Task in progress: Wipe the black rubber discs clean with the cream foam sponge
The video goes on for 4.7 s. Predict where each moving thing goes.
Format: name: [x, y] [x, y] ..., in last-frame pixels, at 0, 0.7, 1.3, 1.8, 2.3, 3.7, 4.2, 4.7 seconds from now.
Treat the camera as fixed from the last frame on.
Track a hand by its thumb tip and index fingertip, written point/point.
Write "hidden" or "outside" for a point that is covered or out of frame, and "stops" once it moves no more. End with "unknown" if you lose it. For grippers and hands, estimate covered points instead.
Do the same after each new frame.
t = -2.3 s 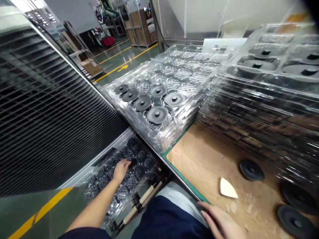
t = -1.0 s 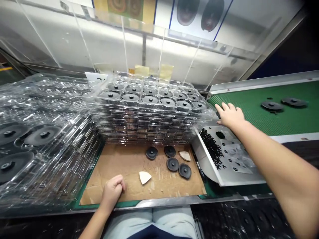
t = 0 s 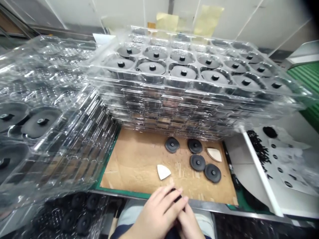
cream foam sponge: [163, 172] [156, 175] [118, 206] [156, 207] [160, 197] [140, 203] [173, 229] outside
black rubber disc: [176, 197] [120, 179] [122, 202] [152, 228] [164, 223] [147, 202] [157, 214] [155, 219]
left hand: [176, 216]/[187, 198] [110, 184]/[122, 167] [124, 211]/[134, 183] [153, 230]/[161, 193] [155, 236]/[168, 200] [149, 205]/[154, 183] [161, 237]/[161, 189] [172, 225]/[177, 219]
right hand: [168, 201]/[158, 191] [157, 177]/[156, 171] [116, 213]/[107, 207] [170, 227]/[154, 210] [171, 205]/[153, 198] [152, 207]/[142, 199] [174, 226]/[163, 225] outside

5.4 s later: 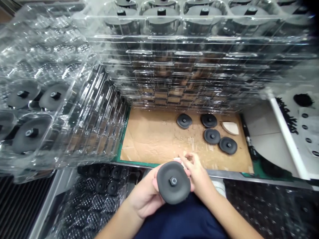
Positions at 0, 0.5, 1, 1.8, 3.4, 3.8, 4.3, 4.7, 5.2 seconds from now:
cream foam sponge: [178, 161] [173, 162] [162, 161] [169, 176] hidden [198, 172] [181, 188] [185, 190] [179, 148]
black rubber disc: [173, 182] [172, 179] [170, 177] [166, 172] [167, 188] [169, 163] [170, 169] [176, 175] [171, 168]
right hand: [183, 163]/[178, 155] [181, 182]/[161, 178] [181, 163]/[164, 164] [170, 180]/[155, 175] [182, 185]/[163, 185] [201, 170]/[194, 163] [178, 181]/[165, 179] [194, 192]/[179, 192] [193, 151]/[179, 147]

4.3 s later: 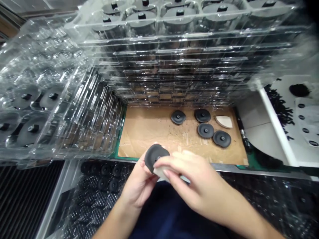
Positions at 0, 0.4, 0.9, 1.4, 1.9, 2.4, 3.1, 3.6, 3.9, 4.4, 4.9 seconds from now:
cream foam sponge: [162, 173] [162, 170] [157, 133] [176, 149] [136, 162] [162, 133] [142, 166] [148, 148] [140, 144] [122, 147] hidden
black rubber disc: [157, 159] [163, 165] [157, 157] [154, 158] [152, 159] [151, 160] [148, 158] [153, 159] [151, 163] [141, 162] [145, 163]
left hand: [163, 161]/[163, 147] [165, 168]/[166, 148] [156, 161]/[163, 144] [139, 161]/[158, 144] unknown
right hand: [159, 167]/[148, 166] [174, 176]/[160, 177] [178, 141]/[165, 138] [183, 154]/[178, 147] [158, 164]/[144, 167] [170, 138]/[161, 137] [145, 170]/[135, 170] [175, 158]/[163, 154] [154, 149]/[141, 154] [168, 152]/[163, 151] [165, 162]/[146, 154]

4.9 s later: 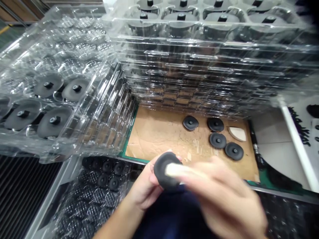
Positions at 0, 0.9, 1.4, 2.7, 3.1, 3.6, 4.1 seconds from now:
cream foam sponge: [175, 171] [194, 160] [202, 168] hidden [170, 144] [172, 142] [172, 142]
black rubber disc: [168, 171] [171, 161] [171, 161] [181, 182] [161, 169] [168, 167] [170, 186]
left hand: [163, 176]/[172, 154] [166, 166]/[170, 148] [177, 167]/[171, 144] [182, 179]/[183, 159] [142, 159]/[173, 154] [172, 188]/[144, 139] [181, 215]/[161, 151]
right hand: [194, 174]/[177, 164] [191, 160]/[182, 151] [203, 164]/[196, 159] [178, 160]/[160, 165] [175, 142]/[171, 139] [182, 156]/[175, 153] [177, 194]/[172, 184]

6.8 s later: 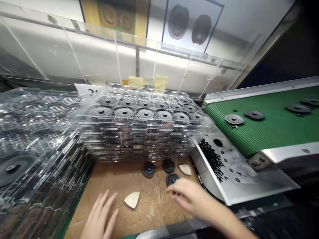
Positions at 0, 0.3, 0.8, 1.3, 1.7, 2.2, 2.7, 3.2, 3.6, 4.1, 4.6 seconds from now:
cream foam sponge: [132, 200] [132, 200] [132, 200] [132, 200] [132, 200] [132, 200] [131, 197] [126, 208] outside [147, 231] [152, 215]
black rubber disc: [234, 119] [228, 121] [227, 127] [183, 206] [143, 218] [111, 185] [101, 190] [117, 219] [123, 233] [131, 227] outside
left hand: [115, 211]/[116, 193] [112, 205]/[116, 195] [111, 207]/[118, 199] [132, 215]/[131, 196] [139, 233]/[139, 198] [111, 199]/[115, 186] [95, 200]/[105, 189] [118, 223]/[125, 201] outside/[133, 211] outside/[138, 212] outside/[139, 220]
right hand: [174, 197]/[166, 194] [221, 127]/[222, 118] [222, 127]/[224, 121] [175, 207]/[165, 183] [138, 226]/[140, 197] [128, 210]/[130, 184] [129, 199]/[127, 195] [134, 210]/[127, 201] outside [151, 232]/[141, 227] [130, 235]/outside

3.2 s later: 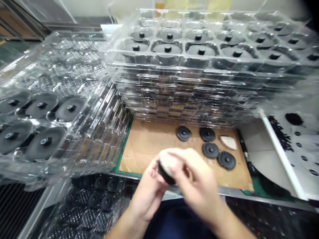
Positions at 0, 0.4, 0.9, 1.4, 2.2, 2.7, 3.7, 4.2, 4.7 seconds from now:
cream foam sponge: [168, 161] [176, 205] [195, 189] [197, 175] [199, 160] [170, 206] [210, 171] [178, 179] [171, 184]
black rubber disc: [166, 173] [180, 193] [192, 192] [184, 210] [178, 187] [176, 196] [180, 197] [186, 197] [174, 193]
left hand: [163, 172]/[164, 154] [179, 197]/[174, 166] [184, 200]/[181, 169] [172, 196]/[178, 172] [167, 190]/[169, 163] [178, 200]/[173, 171] [177, 199]/[180, 174] [176, 203]/[176, 175] [177, 187]/[174, 162]
right hand: [179, 167]/[170, 157] [180, 200]/[164, 193] [200, 191]/[188, 184] [185, 195]/[164, 194] [197, 161]/[190, 152] [180, 205]/[165, 200] [206, 174]/[199, 161] [187, 181]/[167, 182] [182, 180]/[161, 180]

